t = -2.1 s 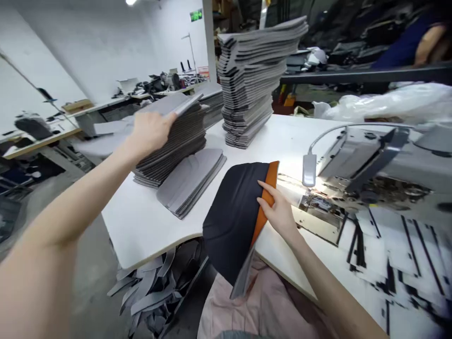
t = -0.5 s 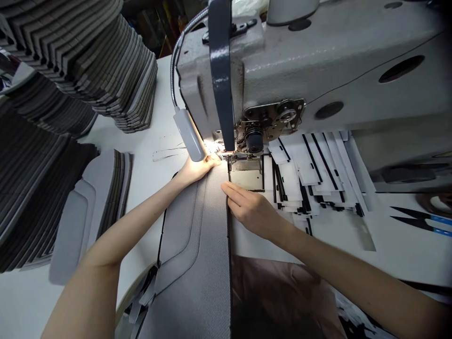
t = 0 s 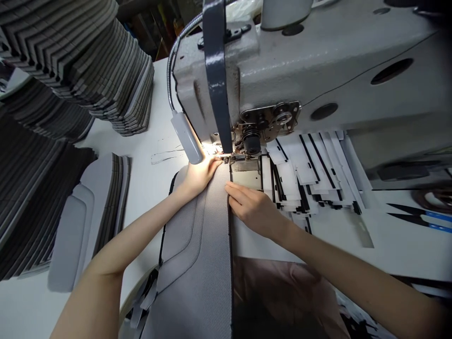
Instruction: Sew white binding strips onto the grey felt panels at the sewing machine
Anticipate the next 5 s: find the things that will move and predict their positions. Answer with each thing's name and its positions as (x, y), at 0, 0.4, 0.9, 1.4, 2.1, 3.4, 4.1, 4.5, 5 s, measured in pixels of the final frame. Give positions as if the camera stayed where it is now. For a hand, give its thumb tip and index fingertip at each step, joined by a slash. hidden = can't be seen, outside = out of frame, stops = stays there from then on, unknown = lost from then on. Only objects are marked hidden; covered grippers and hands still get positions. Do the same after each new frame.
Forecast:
large grey felt panel: (196, 254) (194, 261) (194, 267) (193, 270) (193, 268) (196, 250) (192, 238) (194, 225) (196, 219)
white binding strip with black edge: hidden hidden hidden (270, 207) (229, 261) (228, 238) (227, 216) (226, 203) (228, 192)
left hand: (218, 162)/(218, 167) (219, 182)/(231, 179) (217, 180)/(229, 175) (216, 182)/(229, 179) (219, 191)/(231, 183) (224, 183)/(231, 184) (227, 182)/(231, 184) (227, 174)/(228, 179) (225, 173)/(229, 177)
right hand: (234, 196)/(230, 199) (235, 198)/(230, 201) (276, 141)/(270, 140) (285, 232)/(263, 229) (240, 338)/(235, 329) (234, 238)/(231, 206) (233, 230)/(230, 199) (232, 237)/(231, 201) (228, 230)/(232, 197)

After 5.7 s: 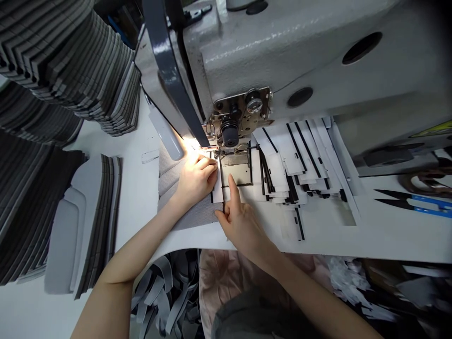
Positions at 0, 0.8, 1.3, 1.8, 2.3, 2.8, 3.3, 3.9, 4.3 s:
large grey felt panel: (172, 179) (173, 172) (172, 174) (171, 174) (171, 170) (167, 165) stops
white binding strip with black edge: (218, 179) (216, 167) (216, 167) (216, 163) (215, 158) hidden hidden hidden hidden
left hand: (215, 169)/(217, 174) (218, 183)/(219, 185) (211, 189)/(224, 186) (211, 181)/(222, 178) (208, 167)/(219, 164) (204, 165)/(214, 165) (206, 157)/(212, 158) stops
right hand: (220, 211)/(229, 177) (222, 190)/(232, 158) (224, 191)/(223, 184) (231, 197)/(218, 188) (233, 184)/(219, 178) (227, 178)/(215, 168) (227, 182)/(214, 172) stops

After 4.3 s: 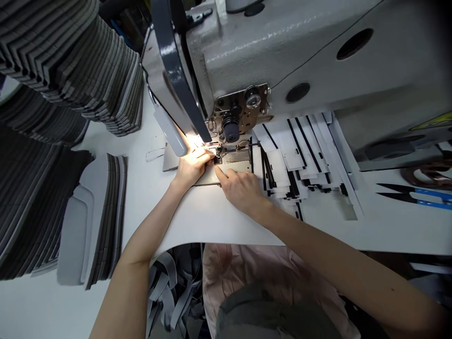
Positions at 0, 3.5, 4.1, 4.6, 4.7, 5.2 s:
small grey felt panel: (83, 217) (133, 251) (188, 277) (194, 259) (193, 256) (188, 243)
orange fabric band: hidden hidden (229, 266) (229, 258) stops
left hand: (208, 155)/(214, 158) (134, 256)/(150, 213) (188, 172)/(195, 172) (209, 171)/(203, 165) (210, 171)/(202, 166) (215, 163)/(206, 156)

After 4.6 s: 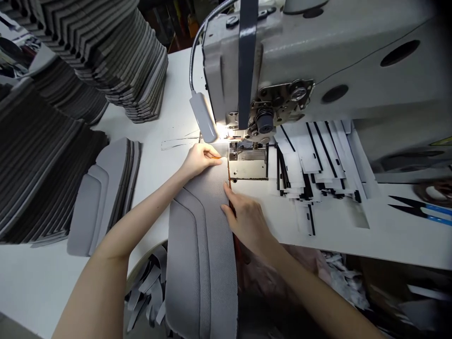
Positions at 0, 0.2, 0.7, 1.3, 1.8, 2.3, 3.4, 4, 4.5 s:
small grey felt panel: (203, 245) (203, 242) (199, 231) (201, 227) (203, 230) (201, 236) (199, 234) (205, 223) (206, 214)
orange fabric band: (237, 250) (236, 248) (236, 249) (237, 241) (235, 237) (236, 239) (237, 213) hidden hidden
white binding strip with black edge: hidden hidden hidden hidden hidden (281, 183) (224, 230) (230, 218) (234, 210)
left hand: (225, 164)/(219, 158) (227, 164)/(218, 158) (230, 158)/(223, 150) (229, 158)/(232, 160) (224, 169)/(236, 163) (224, 170)/(235, 165) (226, 175)/(237, 172) (231, 164)/(237, 164) (232, 200)/(244, 188)
right hand: (225, 205)/(222, 185) (226, 205)/(223, 185) (228, 199)/(226, 179) (231, 192)/(228, 175) (270, 156)/(269, 155) (253, 213)/(259, 219) (234, 230)/(238, 231) (238, 251)/(236, 244) (241, 247)/(238, 217)

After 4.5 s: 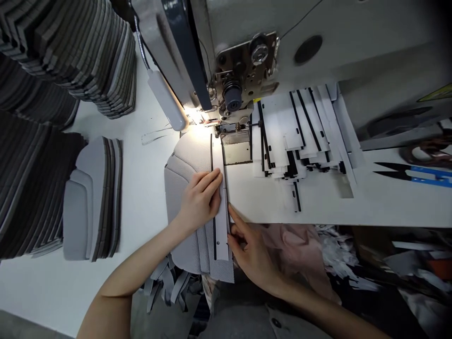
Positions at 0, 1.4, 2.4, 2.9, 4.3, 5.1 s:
small grey felt panel: (192, 205) (187, 176) (181, 156) (180, 149) (187, 128) (188, 126)
white binding strip with black edge: (220, 198) (216, 175) (216, 158) (217, 143) hidden hidden
left hand: (217, 189)/(227, 175) (212, 156)/(225, 146) (211, 156)/(223, 147) (214, 153)/(221, 151) (208, 140)/(215, 143) (205, 138)/(213, 140)
right hand: (230, 233)/(226, 203) (220, 217)/(219, 190) (221, 188)/(217, 170) (224, 173)/(223, 155) (233, 155)/(217, 142) (228, 157)/(218, 145)

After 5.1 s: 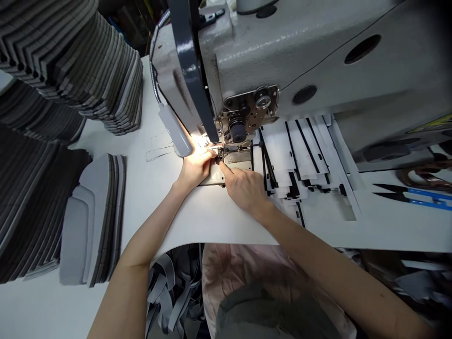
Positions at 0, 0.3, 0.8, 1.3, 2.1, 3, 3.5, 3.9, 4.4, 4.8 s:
small grey felt panel: (192, 146) (185, 151) (172, 169) (140, 217) (162, 219) hidden hidden hidden hidden hidden
large grey felt panel: hidden hidden outside outside outside (189, 258) (191, 248) (191, 253) (188, 250) (190, 254)
right hand: (231, 176)/(221, 163) (230, 176)/(221, 164) (229, 184)/(225, 175) (134, 222)/(82, 176) (169, 220)/(179, 207) (222, 196)/(220, 201) (227, 188)/(220, 195) (225, 187)/(221, 191) (277, 141)/(281, 138) (280, 134)/(275, 138)

